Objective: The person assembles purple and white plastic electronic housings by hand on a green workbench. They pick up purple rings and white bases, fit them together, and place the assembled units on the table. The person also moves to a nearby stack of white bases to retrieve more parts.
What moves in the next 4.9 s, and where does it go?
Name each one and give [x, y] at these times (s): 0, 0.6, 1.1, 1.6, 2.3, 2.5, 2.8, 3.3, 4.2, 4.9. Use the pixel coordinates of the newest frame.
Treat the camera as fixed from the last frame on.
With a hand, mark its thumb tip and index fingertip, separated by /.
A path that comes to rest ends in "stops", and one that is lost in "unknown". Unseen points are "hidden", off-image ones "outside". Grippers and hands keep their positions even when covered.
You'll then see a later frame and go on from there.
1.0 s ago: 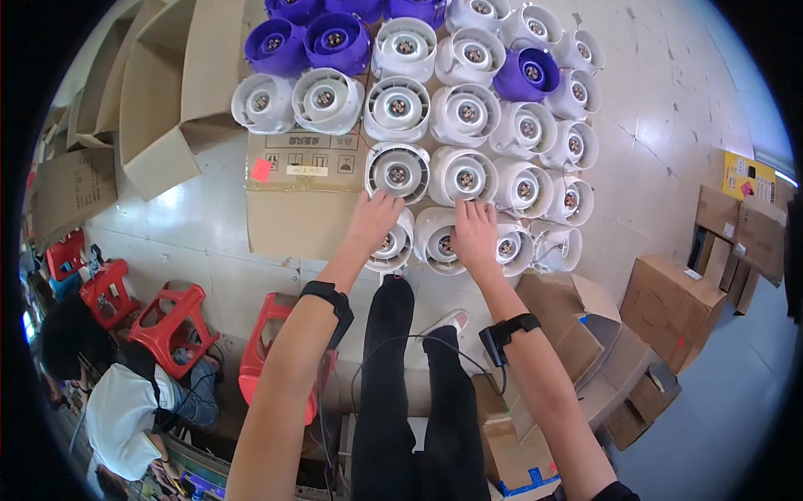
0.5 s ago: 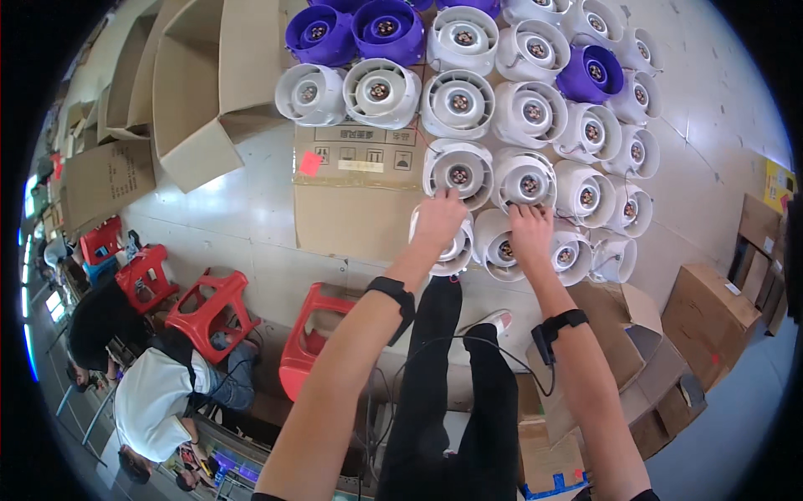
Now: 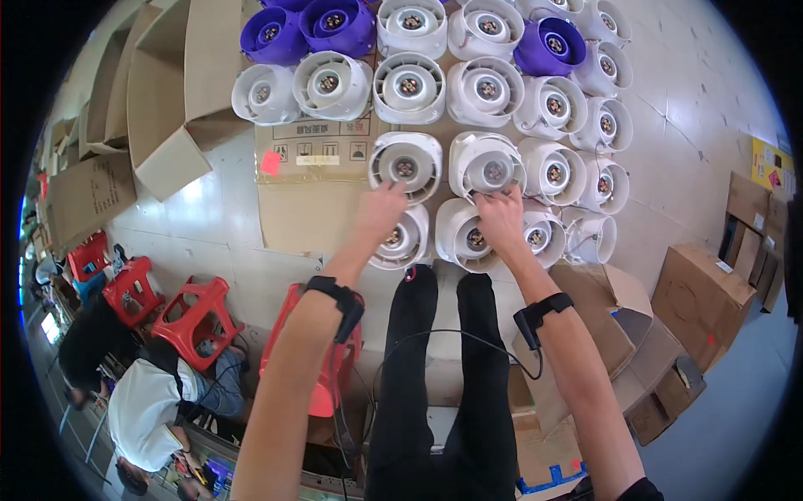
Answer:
pair of white plastic housings: [401, 199] [359, 374] [346, 500] [368, 493] [369, 496] outside stops
pair of white plastic housings: [479, 200] [500, 316] [288, 444] [313, 482] [327, 500] stops
pair of white plastic housings: [546, 203] [546, 203] [546, 203] [546, 203] [546, 203] [546, 203] [546, 203] [546, 203] [524, 203] [451, 294]
pair of white plastic housings: [597, 210] [597, 210] [597, 210] [597, 210] [597, 210] [597, 210] [597, 210] [597, 210] [586, 209] [582, 243]
left hand: [392, 209]/[396, 203] [364, 386]/[359, 377] [354, 498]/[351, 498] [373, 492]/[374, 493] [360, 487]/[356, 491] [335, 490]/[326, 492] [321, 430]/[306, 417] [526, 218]/[541, 192] [508, 214]/[514, 208] [450, 310]/[445, 305]
right hand: [483, 212]/[479, 205] [535, 315]/[516, 309] [296, 447]/[287, 451] [311, 484]/[312, 482] [313, 417]/[301, 409] [523, 269]/[521, 252] [609, 284]/[613, 264] [586, 212]/[587, 189] [581, 219]/[582, 189] [608, 235]/[603, 223]

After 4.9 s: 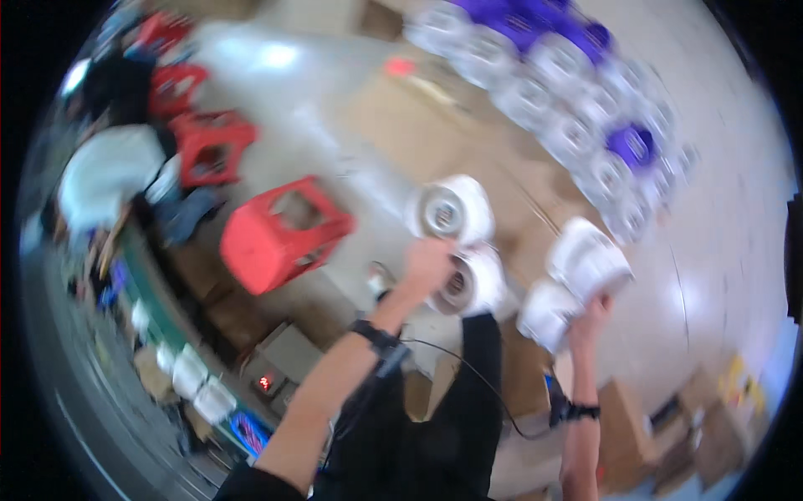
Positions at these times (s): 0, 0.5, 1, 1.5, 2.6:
pair of white plastic housings: [460, 244] [169, 291] [182, 333] [189, 336] hidden
pair of white plastic housings: [571, 283] [266, 239] [150, 302] [139, 327] hidden
left hand: [446, 261]/[445, 255] [168, 299]/[170, 301] [181, 337]/[182, 336] [186, 343]/[182, 343] [425, 21]/[444, 8]
right hand: [590, 295]/[591, 285] [301, 233]/[294, 205] [152, 295]/[151, 304] [159, 312]/[155, 311] [500, 83]/[509, 67]

